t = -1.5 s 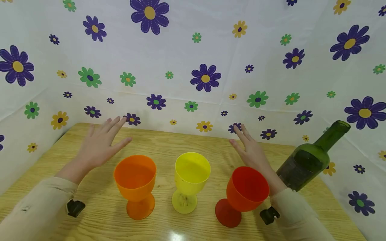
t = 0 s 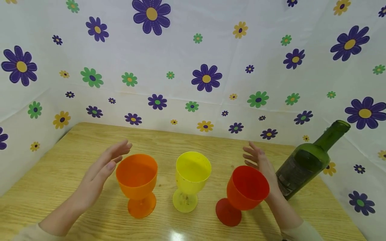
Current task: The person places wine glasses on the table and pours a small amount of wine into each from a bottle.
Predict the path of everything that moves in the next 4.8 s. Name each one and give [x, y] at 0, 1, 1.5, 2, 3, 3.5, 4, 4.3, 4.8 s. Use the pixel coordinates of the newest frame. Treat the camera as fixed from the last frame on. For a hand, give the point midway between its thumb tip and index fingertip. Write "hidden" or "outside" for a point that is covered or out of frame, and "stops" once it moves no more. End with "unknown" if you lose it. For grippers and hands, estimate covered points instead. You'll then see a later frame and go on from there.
green glass wine bottle: [308, 161] [308, 161] [308, 161] [308, 161] [306, 161] [303, 161] [290, 152] [279, 144] [260, 133]
left hand: [125, 149] [139, 168] stops
right hand: [253, 144] [285, 150] [332, 150] [324, 152] [302, 157] [300, 154] [285, 147] [274, 139] [255, 129]

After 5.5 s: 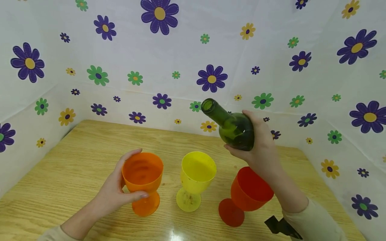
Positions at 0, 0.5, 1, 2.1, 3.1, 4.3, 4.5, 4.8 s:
green glass wine bottle: [236, 130] [225, 136] [224, 139] [223, 142] stops
right hand: [234, 131] [221, 136] [216, 139] [211, 143] [208, 144] stops

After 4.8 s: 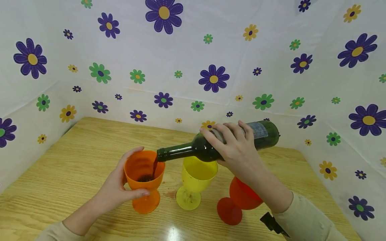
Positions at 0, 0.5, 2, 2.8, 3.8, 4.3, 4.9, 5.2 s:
green glass wine bottle: [223, 143] [223, 143] [223, 142] [223, 143] [227, 143] [234, 141] [238, 138] [242, 136]
right hand: [207, 144] [207, 144] [210, 144] [210, 144] [217, 143] [229, 141] [237, 139] [240, 138]

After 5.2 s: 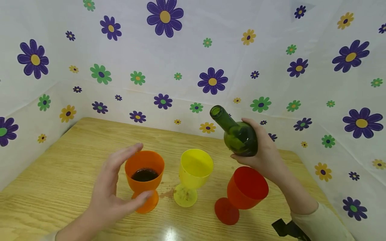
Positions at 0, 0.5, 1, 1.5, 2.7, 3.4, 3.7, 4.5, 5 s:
green glass wine bottle: [240, 137] [244, 136] [247, 139] [249, 144] [257, 148] [259, 148] stops
left hand: [148, 167] [192, 182] [196, 168] [196, 164] [201, 167] stops
right hand: [238, 139] [242, 137] [244, 140] [244, 143] [246, 149] stops

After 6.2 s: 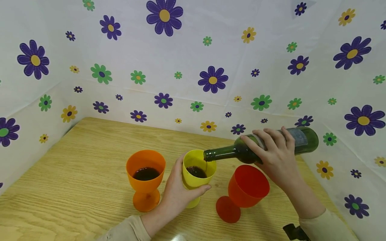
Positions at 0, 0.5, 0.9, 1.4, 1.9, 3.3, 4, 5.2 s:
green glass wine bottle: [263, 147] [263, 147] [258, 151] [255, 153] [256, 155] [271, 162] [285, 169] [314, 171]
red plastic goblet: [243, 193] [243, 193] [243, 193] [243, 193] [243, 193] [243, 193] [243, 193] [239, 186]
left hand: [201, 167] [201, 167] [201, 167] [202, 168] [201, 168] [215, 173] [244, 181] [240, 177]
right hand: [247, 148] [247, 149] [247, 150] [247, 150] [249, 151] [265, 160] [278, 166] [293, 167]

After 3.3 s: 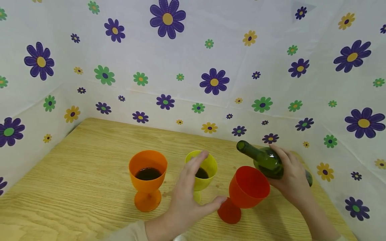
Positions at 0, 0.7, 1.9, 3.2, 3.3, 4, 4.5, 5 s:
green glass wine bottle: [271, 163] [285, 170] [315, 172] [326, 169] [325, 169] [326, 168] [325, 165] [324, 165]
red plastic goblet: [244, 193] [244, 193] [240, 186] stops
left hand: [216, 173] [245, 182] [241, 178] stops
right hand: [266, 161] [278, 167] [294, 168] [303, 163] [304, 164] [303, 164] [298, 161] [297, 161]

